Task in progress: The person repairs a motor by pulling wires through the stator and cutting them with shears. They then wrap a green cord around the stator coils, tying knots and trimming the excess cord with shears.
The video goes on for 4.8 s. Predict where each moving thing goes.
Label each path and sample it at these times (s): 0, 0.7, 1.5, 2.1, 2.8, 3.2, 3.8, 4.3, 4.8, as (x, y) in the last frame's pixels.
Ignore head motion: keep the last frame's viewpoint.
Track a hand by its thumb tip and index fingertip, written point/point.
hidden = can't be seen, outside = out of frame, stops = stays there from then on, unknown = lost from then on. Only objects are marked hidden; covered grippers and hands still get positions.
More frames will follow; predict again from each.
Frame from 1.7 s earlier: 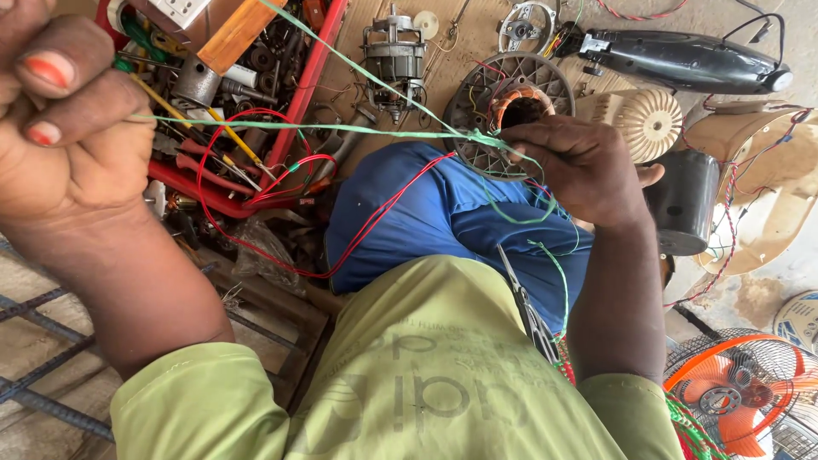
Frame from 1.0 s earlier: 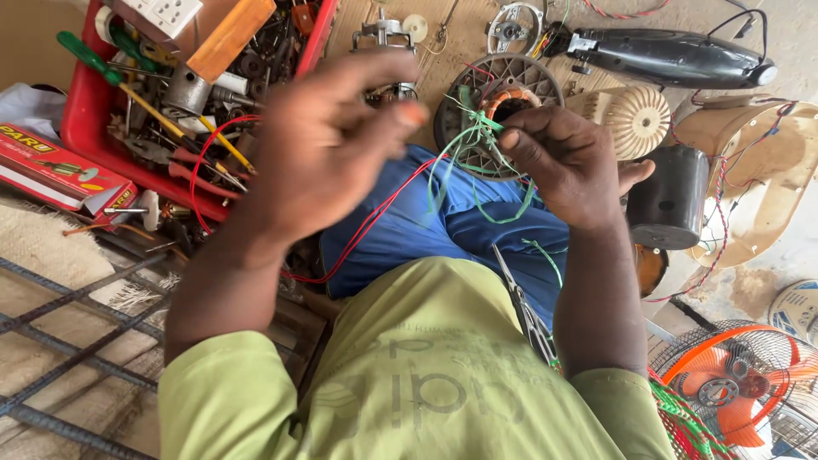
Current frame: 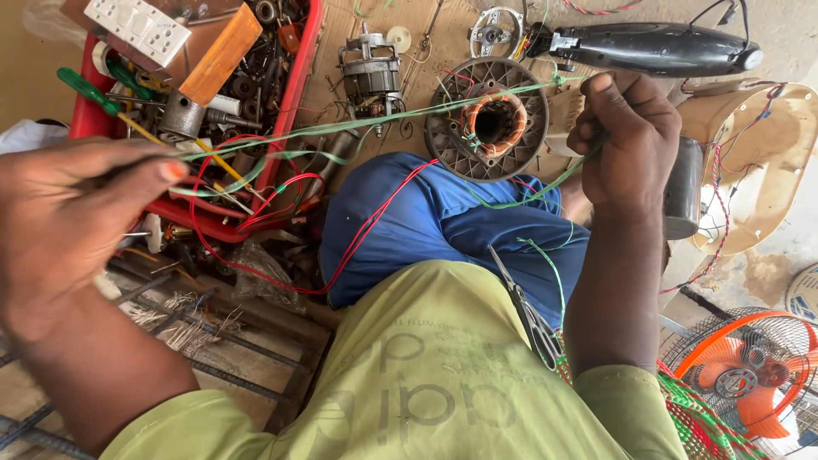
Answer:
green cord: (409, 114) (379, 92) (502, 111) (511, 112) (509, 209) (481, 237) (469, 278) (355, 186) (640, 195)
left hand: (174, 170)/(169, 149) (52, 176)/(34, 154) (432, 116)/(424, 77) (485, 129)/(491, 103) (500, 148)/(509, 154) (510, 188)/(519, 194) (464, 288)/(446, 292) (382, 250)/(380, 254) (197, 177)/(197, 172)
right hand: (604, 77)/(602, 90) (610, 69)/(606, 85) (538, 117)/(537, 121) (496, 170)/(503, 170) (631, 104)/(582, 136) (638, 137)/(590, 169) (482, 226)/(495, 253) (602, 245)/(594, 255) (666, 214)/(640, 206)

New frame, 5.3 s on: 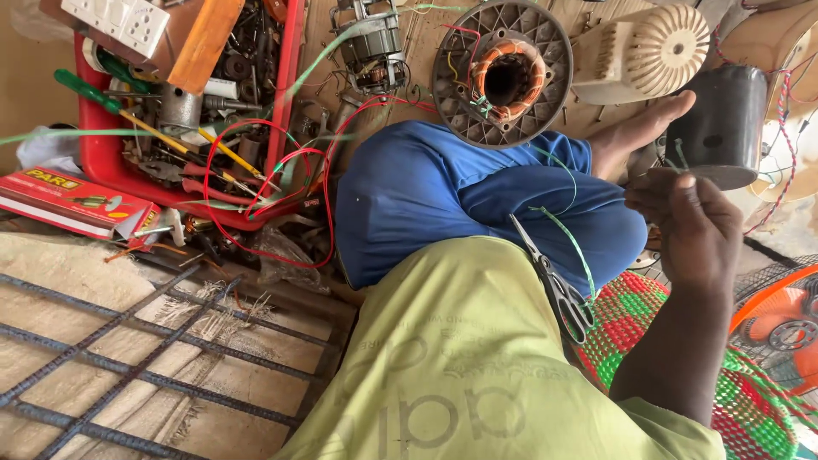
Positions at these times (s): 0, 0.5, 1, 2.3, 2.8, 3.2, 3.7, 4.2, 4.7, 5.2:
green cord: (677, 156) (606, 204) (519, 197) (495, 175) (488, 184) (543, 196) (528, 192) (531, 186) (517, 178) (514, 178)
green cord strand: (141, 133) (188, 175) stops
left hand: (137, 175)/(125, 158) (249, 123)/(234, 88) (508, 220)/(505, 168) (370, 168)/(370, 163) (354, 138)/(364, 135) (345, 120)/(355, 121) (445, 166)/(450, 160) (512, 190)/(516, 168) stops
right hand: (686, 177)/(654, 177) (619, 208)/(592, 212) (563, 196)/(546, 218) (638, 196)/(639, 189) (642, 207)/(637, 208) (638, 218)/(633, 217) (579, 201)/(588, 183) (545, 206)/(567, 181) (527, 210)/(547, 185) (520, 220)/(535, 192)

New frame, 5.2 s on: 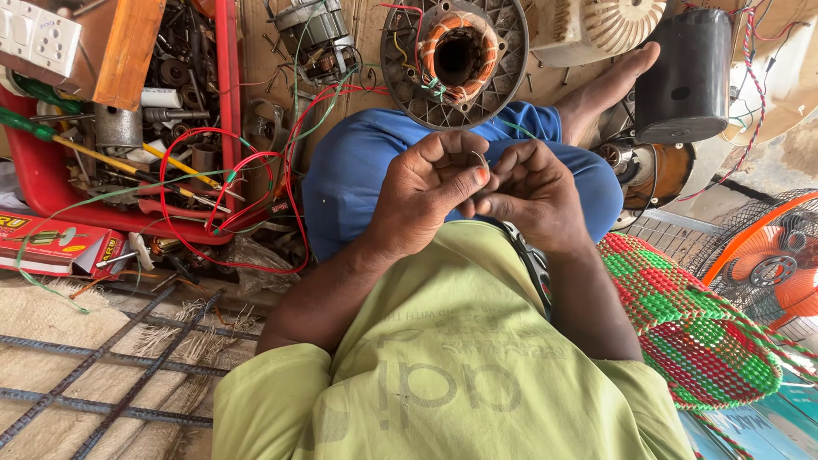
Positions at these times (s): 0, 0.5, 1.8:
green cord: (481, 160) (490, 163) (614, 170)
black-handled metal shears: (532, 258) (533, 255) (603, 249)
left hand: (479, 172)/(484, 146) (463, 154)/(468, 130) (605, 180)/(594, 116)
right hand: (491, 203)/(504, 172) (553, 283)/(548, 271) (588, 298)/(585, 256)

